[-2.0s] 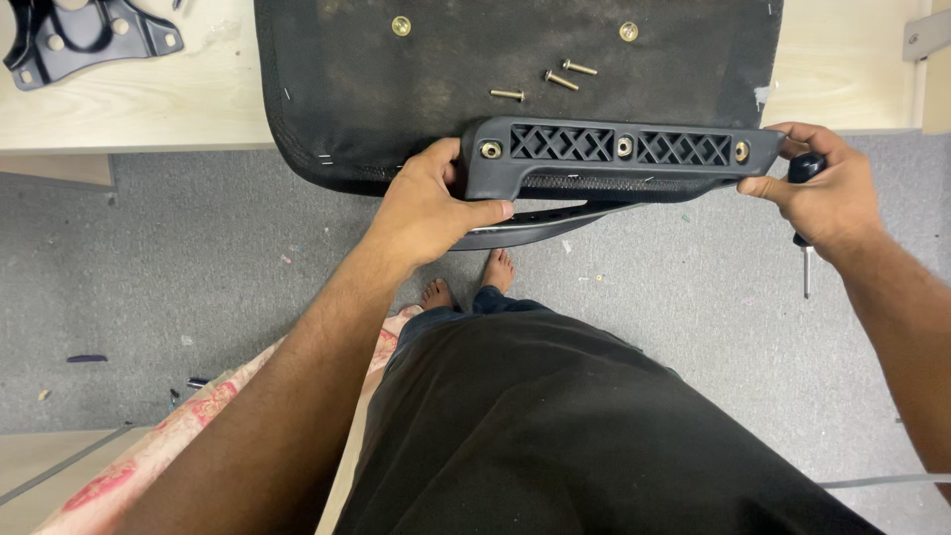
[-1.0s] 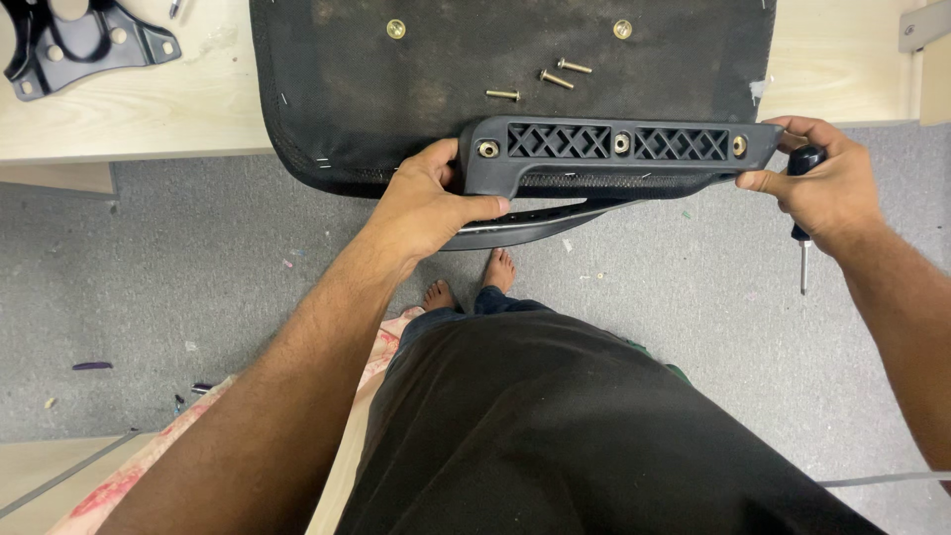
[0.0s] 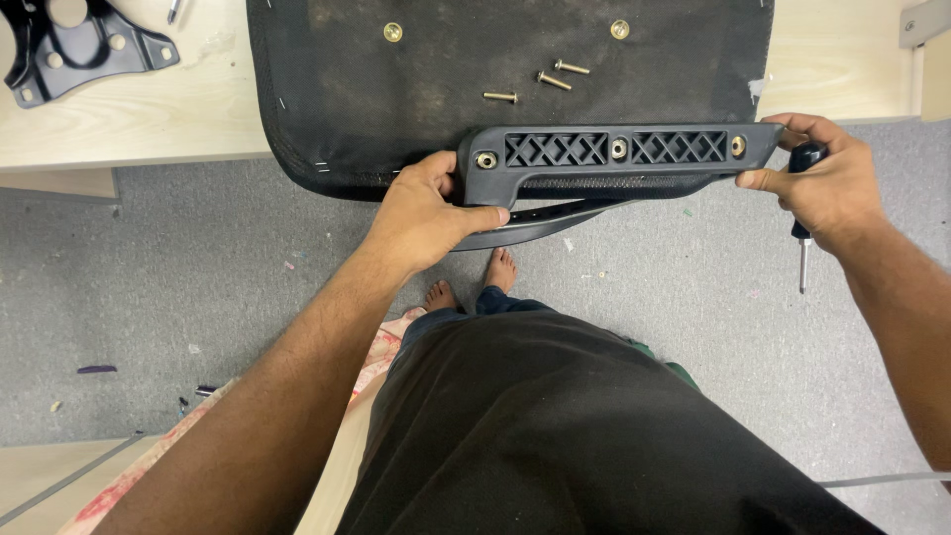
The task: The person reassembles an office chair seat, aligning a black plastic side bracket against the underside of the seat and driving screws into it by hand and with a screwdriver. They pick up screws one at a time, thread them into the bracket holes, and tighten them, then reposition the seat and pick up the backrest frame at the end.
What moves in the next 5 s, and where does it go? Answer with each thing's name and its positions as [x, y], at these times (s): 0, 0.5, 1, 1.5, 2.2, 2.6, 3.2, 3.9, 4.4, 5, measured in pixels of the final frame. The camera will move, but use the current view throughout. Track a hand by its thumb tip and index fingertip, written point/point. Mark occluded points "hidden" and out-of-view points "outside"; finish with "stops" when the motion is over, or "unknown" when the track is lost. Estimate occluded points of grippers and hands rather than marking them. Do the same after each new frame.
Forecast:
black-handled screwdriver: [804, 217] [808, 217] [814, 216] [814, 215] [804, 214] [808, 221] [802, 173] [793, 180] [705, 9] outside
left hand: [502, 221]/[475, 176] [501, 192]/[467, 182] [503, 191]/[443, 162] [509, 212]/[449, 169] [512, 215]/[451, 168] [515, 216]/[453, 151] [553, 189]/[538, 123] [548, 187]/[534, 126] [539, 190]/[524, 134] [535, 190]/[521, 132]
right hand: [738, 183]/[771, 131] [737, 185]/[768, 135] [739, 185]/[770, 135] [736, 188]/[766, 139] [741, 182]/[775, 131] [745, 183]/[777, 123] [739, 193]/[772, 128] [731, 200]/[766, 138] [672, 30]/outside [535, 77]/[519, 30]

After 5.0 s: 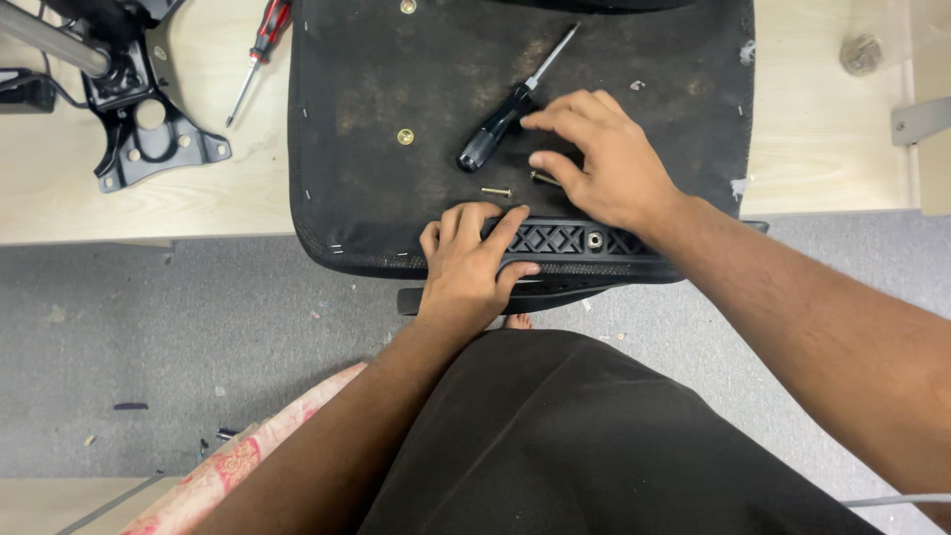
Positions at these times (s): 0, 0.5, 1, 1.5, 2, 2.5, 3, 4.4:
brass screw: hidden hidden [730, 173] [735, 213] [743, 218] [719, 234] stops
right hand: [533, 170]/[517, 133] [567, 173]/[554, 157] [715, 175]/[721, 154] [730, 223]/[737, 204] [751, 225]/[764, 209] [718, 236]/[729, 226] [707, 231]/[727, 235] [704, 237]/[726, 234]

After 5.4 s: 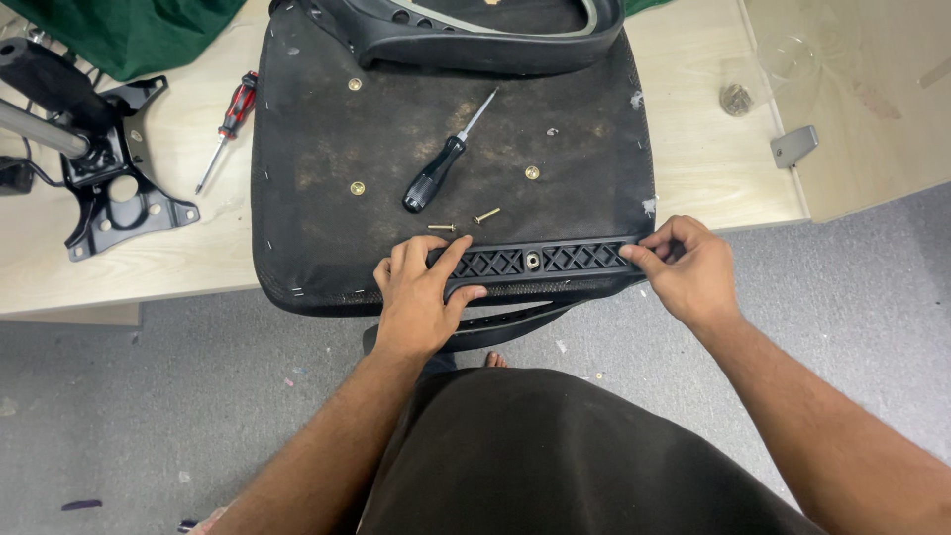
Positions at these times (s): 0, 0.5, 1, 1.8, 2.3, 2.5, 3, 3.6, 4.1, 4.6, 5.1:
black plastic armrest with lattice bracket: [520, 266] [519, 265] [518, 266] [446, 272] [446, 272] [446, 272] [446, 272] [446, 272] [446, 272] [446, 272] [554, 274]
brass screw: [640, 248] [638, 250] [639, 249] hidden hidden hidden hidden hidden hidden hidden [668, 255]
left hand: [484, 292]/[464, 243] [484, 291]/[466, 242] [483, 290]/[465, 243] [613, 297]/[679, 211] outside outside outside [944, 75]/[922, 38] [793, 99]/[785, 60] [754, 251]/[792, 105] [558, 309]/[566, 271]
right hand: [625, 259]/[646, 258] [631, 257]/[636, 244] [632, 255]/[646, 256] [645, 256]/[659, 259] [655, 276]/[672, 277] [671, 290]/[687, 291] [680, 275]/[697, 275] [665, 255]/[682, 254] [670, 269]/[687, 266] [665, 266]/[684, 263] [664, 265]/[669, 261]

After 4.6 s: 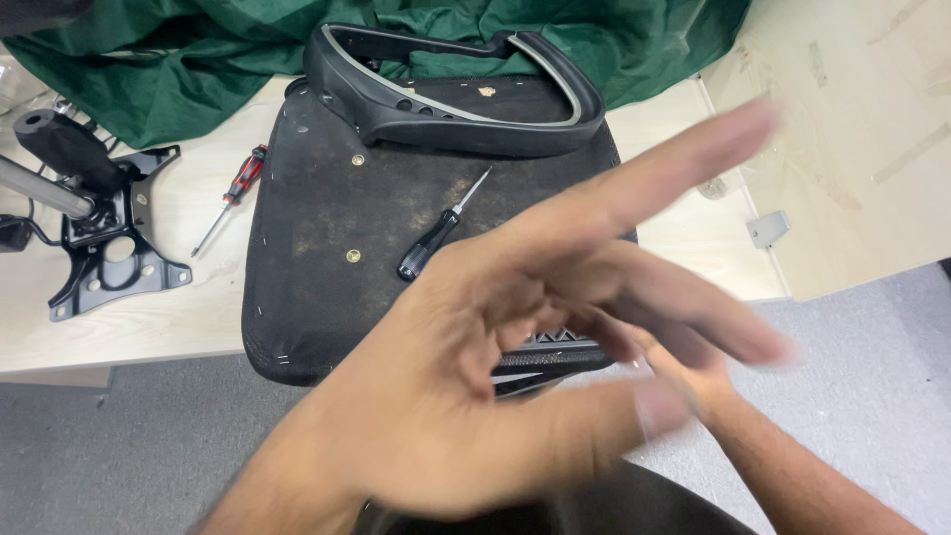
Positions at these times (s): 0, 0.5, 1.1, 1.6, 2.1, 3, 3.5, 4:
black plastic armrest with lattice bracket: [538, 342] [514, 338] stops
left hand: [644, 316]/[681, 190] [517, 374]/[526, 336] [509, 360]/[508, 316] stops
right hand: [624, 332]/[643, 330] [622, 331]/[627, 328] [620, 334]/[636, 329] [621, 330]/[623, 316] [619, 331]/[634, 336] [618, 325]/[625, 324] [624, 329]/[639, 334] [623, 328]/[627, 329]

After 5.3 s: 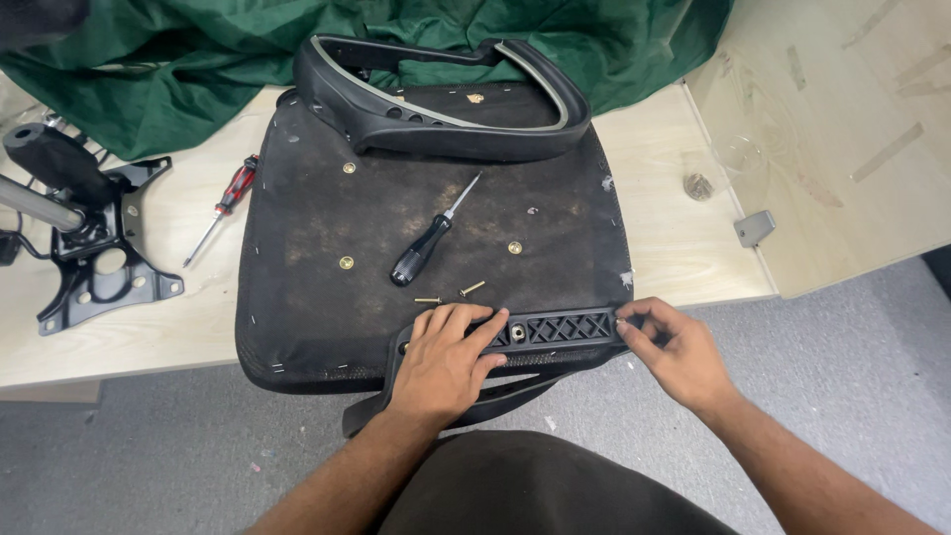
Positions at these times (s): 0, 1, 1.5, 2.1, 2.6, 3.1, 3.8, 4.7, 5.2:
brass screw: [473, 287] [473, 287] [473, 287] [473, 287] [473, 287] [473, 287] [473, 287] [536, 271] [561, 325]
right hand: [620, 330]/[624, 323] [621, 333]/[632, 338] [621, 329]/[629, 329] [623, 332]/[627, 334] [624, 329]/[627, 329] [621, 331]/[628, 333] [580, 309]/[592, 302] [539, 276]/[531, 265] [566, 328]/[567, 317]

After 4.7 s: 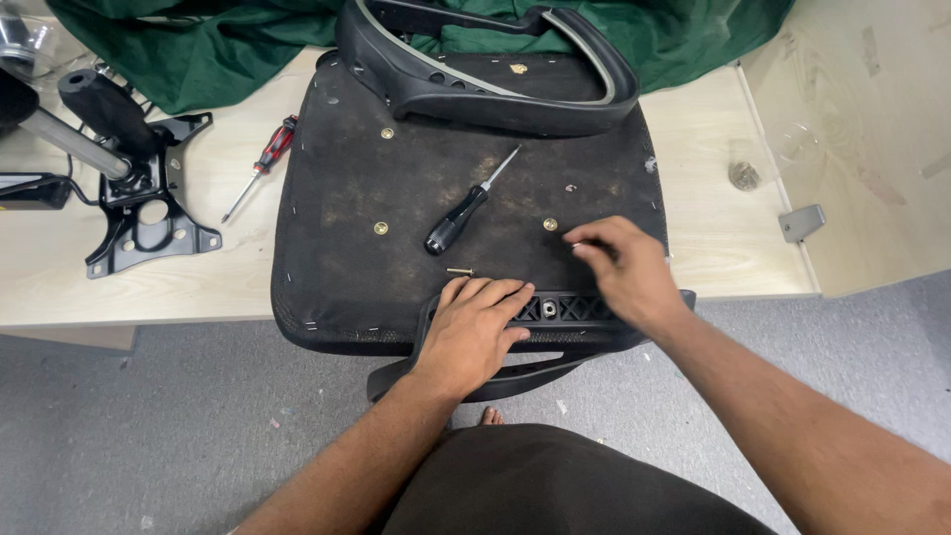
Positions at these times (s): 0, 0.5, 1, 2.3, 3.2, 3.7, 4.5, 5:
brass screw: [576, 245] [596, 301] [548, 305] stops
right hand: [580, 250]/[572, 239] [603, 305]/[604, 294] [550, 312]/[552, 301] [545, 319]/[559, 299] [543, 320]/[561, 298] [548, 320]/[554, 303] stops

